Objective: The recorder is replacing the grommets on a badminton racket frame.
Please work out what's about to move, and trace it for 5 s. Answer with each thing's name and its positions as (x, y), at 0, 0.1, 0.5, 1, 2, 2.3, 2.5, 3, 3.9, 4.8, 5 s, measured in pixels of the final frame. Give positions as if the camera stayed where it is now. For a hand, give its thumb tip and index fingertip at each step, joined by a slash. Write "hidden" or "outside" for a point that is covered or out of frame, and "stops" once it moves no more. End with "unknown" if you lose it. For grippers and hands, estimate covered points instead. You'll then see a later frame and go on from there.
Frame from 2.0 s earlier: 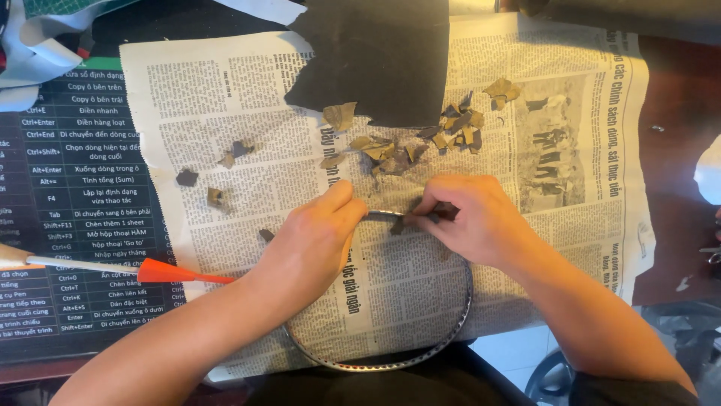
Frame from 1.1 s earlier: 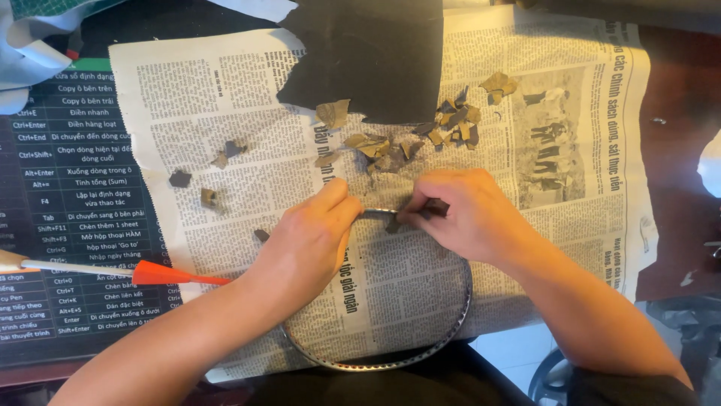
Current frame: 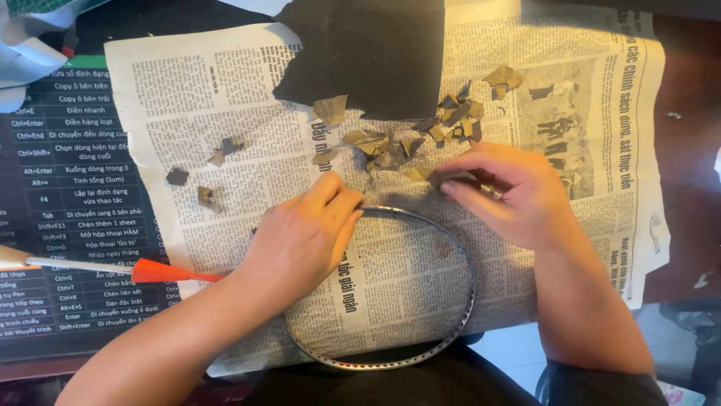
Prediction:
small piece of black and tan sandpaper: (442, 177) (446, 181) (394, 203) (391, 200) (376, 196) (374, 195) (391, 200) (395, 201) (388, 199) (381, 201) (399, 205)
right hand: (450, 191)/(443, 173) (443, 205)/(442, 175) (409, 216)/(407, 204) (402, 227)/(394, 210) (395, 226)/(381, 207) (398, 229)/(382, 208) (408, 224)/(397, 210) (410, 223)/(403, 212) (409, 230)/(396, 214) (406, 238)/(393, 216) (420, 230)/(408, 213)

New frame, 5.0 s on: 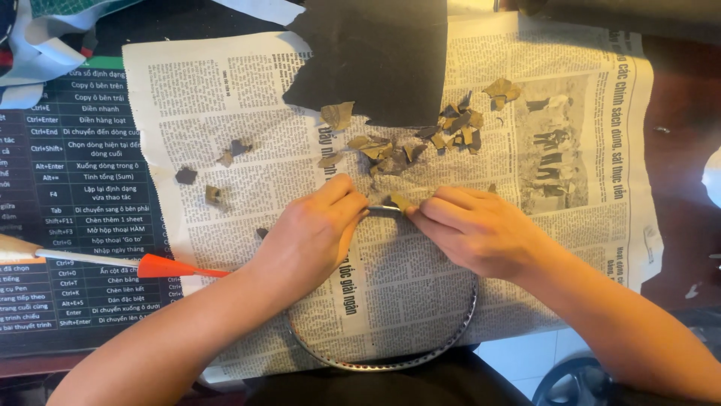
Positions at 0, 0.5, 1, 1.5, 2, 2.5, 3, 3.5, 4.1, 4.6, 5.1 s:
unstrung badminton racket with orange and white shaft: (221, 274) (225, 279) (229, 277) (235, 275) (242, 274) (232, 281) (202, 289) (176, 274) (177, 272) (183, 271) (190, 270)
small piece of black and tan sandpaper: (403, 204) (430, 190) (423, 212) (430, 210) (432, 221) (416, 233) (401, 211) (399, 220) (389, 216) (372, 208) (367, 204)
left hand: (362, 221)/(360, 214) (367, 230)/(368, 216) (374, 237)/(373, 214) (375, 240)/(375, 214) (374, 252)/(380, 224) (362, 249)/(371, 216) (356, 221)/(331, 217) (346, 220)/(307, 246) (345, 220)/(310, 243) (346, 217)/(312, 237) (347, 218)/(316, 237)
right hand: (424, 228)/(412, 212) (443, 202)/(443, 192) (455, 222)/(452, 213) (459, 206)/(460, 195) (461, 228)/(463, 218) (445, 250)/(431, 239) (417, 219)/(418, 203) (416, 246)/(411, 229) (409, 245)/(399, 228) (388, 239)/(379, 221) (382, 236)/(372, 216)

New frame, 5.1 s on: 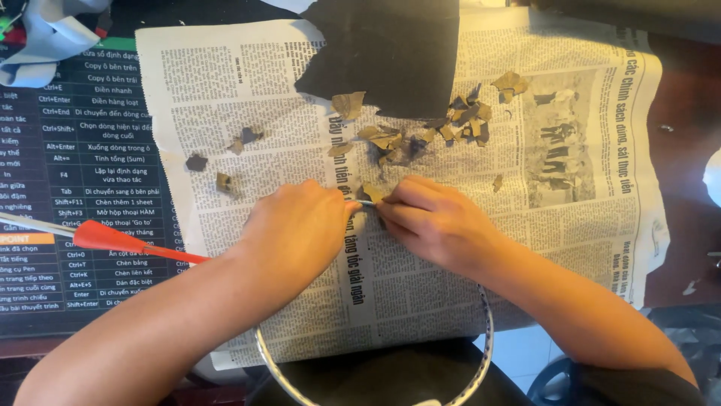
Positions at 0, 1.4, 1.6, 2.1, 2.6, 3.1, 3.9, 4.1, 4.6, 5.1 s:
unstrung badminton racket with orange and white shaft: (197, 259) (211, 263) (214, 263) (215, 264) (217, 262) (218, 263) (236, 238) (238, 238) (242, 238) (238, 250)
small piece of black and tan sandpaper: (376, 197) (401, 207) (381, 197) (391, 200) (405, 207) (409, 208) (441, 162) (454, 172) (443, 186) (413, 208)
left hand: (356, 211)/(325, 229) (360, 209)/(327, 227) (361, 209)/(328, 227) (362, 208)/(328, 225) (365, 211)/(328, 226) (364, 211)/(328, 226) (381, 210)/(342, 213) (382, 214)/(345, 214) (383, 214)/(350, 212) (372, 213)/(349, 212)
right hand: (390, 229)/(382, 209) (412, 233)/(406, 215) (392, 227)/(385, 210) (409, 236)/(398, 215) (421, 239)/(409, 219) (423, 238)/(413, 218) (459, 179)/(453, 158) (465, 178)/(461, 163) (457, 197)/(460, 183) (429, 224)/(432, 217)

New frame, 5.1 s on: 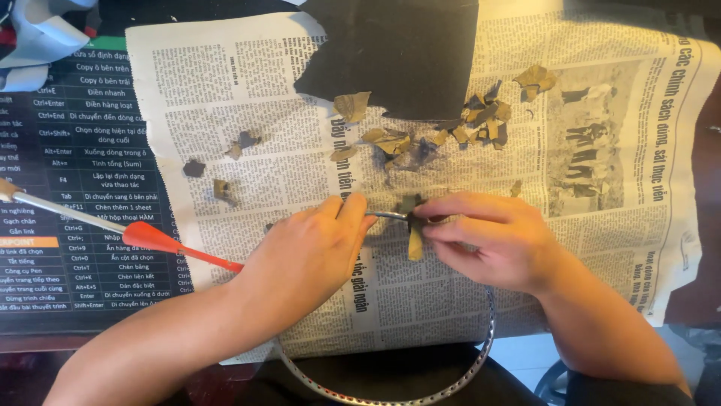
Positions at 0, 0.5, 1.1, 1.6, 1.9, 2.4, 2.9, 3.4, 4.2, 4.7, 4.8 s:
unstrung badminton racket with orange and white shaft: (231, 266) (233, 265) (235, 271) (239, 275) (237, 273) (229, 261) (227, 259) (225, 261) (230, 259) (231, 256) (234, 250)
small piece of black and tan sandpaper: (415, 223) (406, 216) (419, 209) (412, 219) (391, 223) (391, 229) (383, 228) (376, 224) (377, 220) (381, 226) (386, 228)
left hand: (371, 228)/(347, 225) (377, 223)/(347, 219) (371, 228)/(344, 222) (371, 229)/(344, 226) (368, 229)/(344, 227) (335, 243)/(334, 229) (334, 241)/(334, 228) (335, 240)/(337, 226) (339, 239)/(341, 225) stops
right hand: (432, 240)/(434, 235) (422, 247)/(419, 230) (448, 243)/(450, 227) (414, 222)/(412, 211) (400, 237)/(394, 225) (403, 252)/(396, 244) (394, 246)/(386, 234) (397, 245)/(382, 228) (391, 240)/(384, 226) (392, 241)/(388, 231) (400, 235)/(396, 223)

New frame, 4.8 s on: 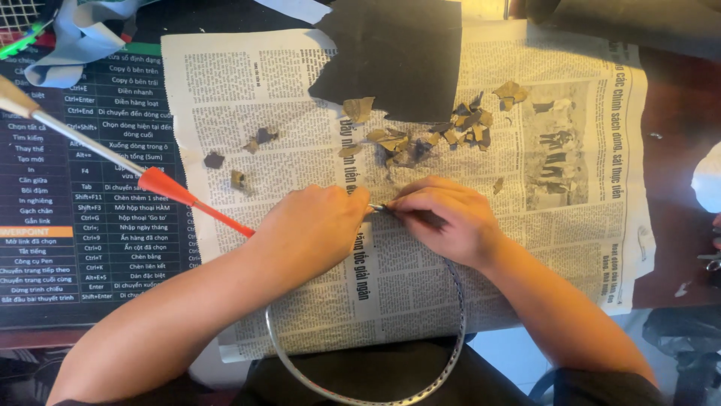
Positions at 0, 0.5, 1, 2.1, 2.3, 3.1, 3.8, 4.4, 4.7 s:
unstrung badminton racket with orange and white shaft: (244, 231) (250, 196) (250, 187) (250, 186) stops
small piece of black and tan sandpaper: (388, 209) (410, 206) (413, 212) (391, 217) (397, 221) (406, 232) (402, 228) (406, 227) (414, 237)
left hand: (348, 221)/(342, 214) (377, 215)/(351, 206) (370, 213)/(350, 192) (369, 208)/(343, 195) (369, 205)/(342, 193) (371, 203)/(344, 194) (371, 204)/(344, 194) stops
right hand: (400, 216)/(398, 203) (425, 207)/(422, 187) (417, 216)/(417, 207) (393, 223)/(397, 213) (398, 226)/(400, 217) (399, 225)/(405, 224) (395, 215)/(399, 216) (402, 223)/(406, 223) (406, 229)/(412, 228)

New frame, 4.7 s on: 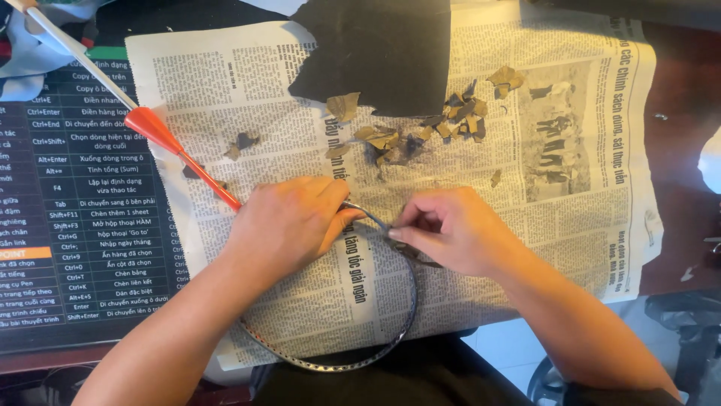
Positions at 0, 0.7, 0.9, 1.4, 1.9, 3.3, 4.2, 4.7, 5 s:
unstrung badminton racket with orange and white shaft: (233, 203) (234, 203) (232, 203) (233, 204) (231, 204) (237, 227) (233, 238) (211, 257) (199, 266)
small piece of black and tan sandpaper: (406, 246) (384, 227) (405, 248) (394, 238) (403, 245) (397, 228) (404, 196) (397, 216) (392, 212)
left hand: (358, 215)/(334, 204) (358, 217)/(333, 205) (359, 217)/(333, 206) (358, 217)/(330, 205) (345, 214)/(339, 197) (339, 219)/(339, 210) (342, 219)/(342, 203) (305, 231)/(320, 201) (307, 232)/(313, 209)
right hand: (397, 238)/(404, 237) (381, 223)/(385, 222) (396, 238)/(398, 238) (386, 228)/(390, 227) (395, 237)/(402, 232) (390, 219)/(400, 212) (409, 200)/(409, 195) (401, 230)/(392, 214) (396, 221)/(392, 206)

